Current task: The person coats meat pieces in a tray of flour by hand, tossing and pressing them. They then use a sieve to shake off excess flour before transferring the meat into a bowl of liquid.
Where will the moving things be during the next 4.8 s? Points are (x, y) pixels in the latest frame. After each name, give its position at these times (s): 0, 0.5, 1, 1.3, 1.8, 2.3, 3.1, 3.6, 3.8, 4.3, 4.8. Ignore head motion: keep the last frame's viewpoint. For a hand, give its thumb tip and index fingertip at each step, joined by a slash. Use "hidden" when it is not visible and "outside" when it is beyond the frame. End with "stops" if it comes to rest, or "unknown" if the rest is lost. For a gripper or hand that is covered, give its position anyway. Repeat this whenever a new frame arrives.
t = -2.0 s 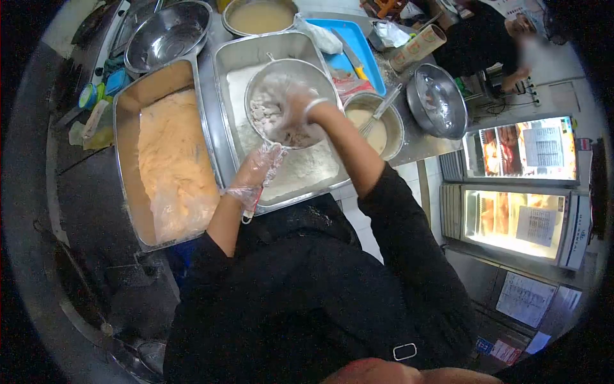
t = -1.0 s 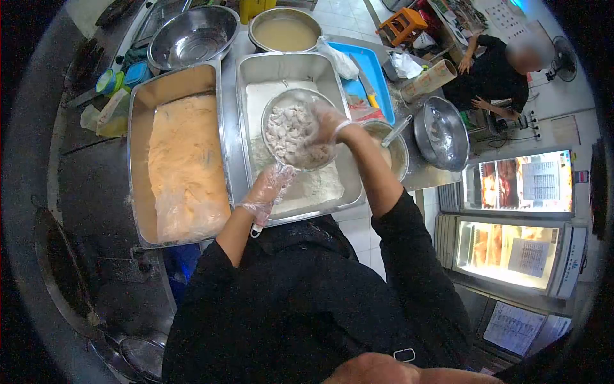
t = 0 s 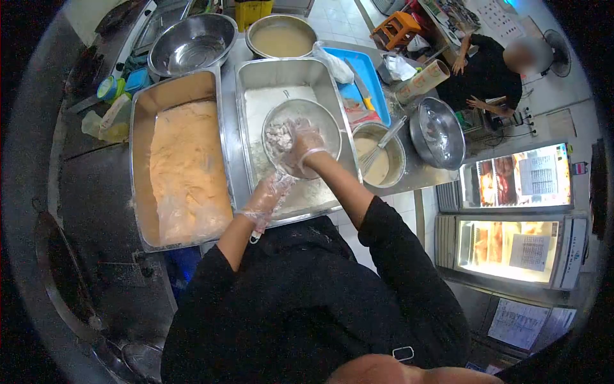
round mesh sieve with red handle: (301, 138) (299, 140) (300, 148) (307, 150) (297, 154) (297, 155) (301, 114) (298, 101) (296, 104) (298, 90) (299, 94)
batch of floured meat pieces: (284, 139) (296, 141) (284, 151) (301, 155) (295, 159) (293, 158) (298, 119) (297, 109) (297, 111) (298, 91) (297, 100)
left hand: (291, 180)/(291, 176) (292, 179)/(295, 180) (291, 188)/(293, 185) (298, 190)/(299, 185) (291, 195)/(293, 196) (287, 199)/(289, 196) (297, 165)/(295, 164) (308, 148)/(312, 148) (298, 154)/(300, 160) (271, 175)/(270, 164) (261, 179)/(263, 155)
right hand: (287, 155)/(290, 124) (305, 137)/(305, 109) (295, 154)/(292, 130) (306, 153)/(303, 132) (315, 106)/(314, 100) (313, 101)/(313, 97) (317, 169)/(310, 172) (301, 171)/(300, 182) (312, 165)/(314, 177) (315, 143)/(312, 162) (316, 149)/(307, 168)

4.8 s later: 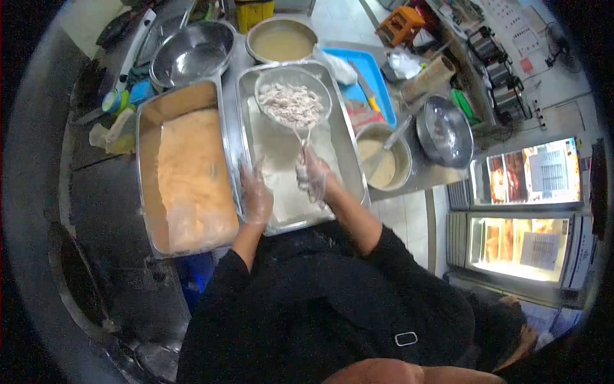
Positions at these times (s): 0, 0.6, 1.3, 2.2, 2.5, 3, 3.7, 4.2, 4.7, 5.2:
round mesh sieve with red handle: (293, 98) (294, 108) (298, 16) (290, 22) (294, 19) (287, 18) (290, 3) (295, 38) (275, 94) (276, 97)
batch of floured meat pieces: (291, 104) (293, 114) (302, 23) (291, 31) (281, 34) (279, 44) stops
left hand: (260, 183)/(260, 159) (260, 187)/(263, 169) (258, 185)/(263, 169) (258, 183)/(266, 168) stops
right hand: (311, 152)/(304, 170) (311, 160)/(309, 180) (315, 49)/(321, 59) (309, 51)/(319, 56) (313, 45)/(320, 51) (321, 46)/(326, 49) (324, 31)/(332, 35) (335, 75)/(339, 91) (316, 124)/(323, 137) (315, 138)/(322, 133)

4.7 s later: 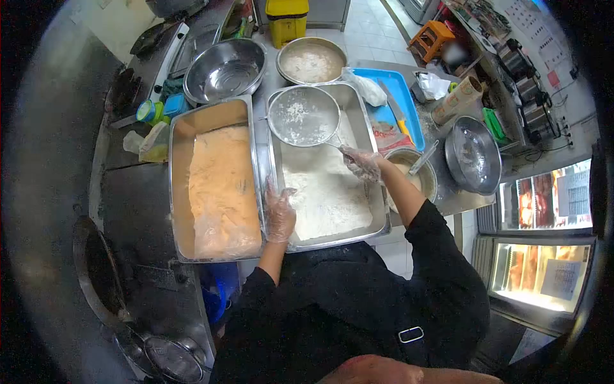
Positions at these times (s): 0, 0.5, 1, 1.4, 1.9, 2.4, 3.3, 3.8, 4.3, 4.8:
right hand: (341, 149)/(348, 162) (341, 161)/(349, 156) (351, 152)/(353, 150) (349, 150)/(355, 138) (346, 53)/(348, 50) (332, 43)/(331, 39) (337, 42)/(334, 40) (337, 40)/(336, 38) (336, 46)/(336, 43) (339, 50)/(343, 53)

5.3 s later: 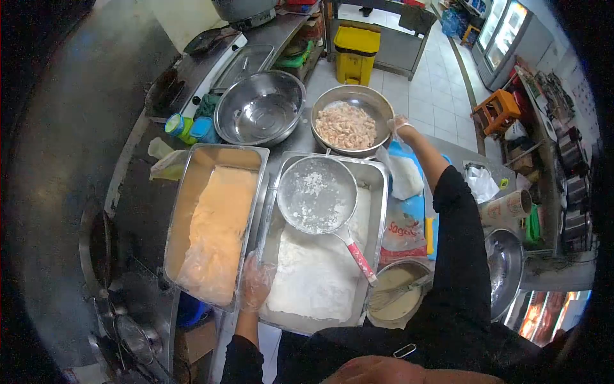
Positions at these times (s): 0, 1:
batch of floured meat pieces: (345, 126) (344, 104)
round steel colander: (352, 118) (353, 102)
left hand: (267, 273)/(269, 267) (260, 276)/(261, 255)
right hand: (386, 125)/(390, 127) (374, 134)/(374, 136)

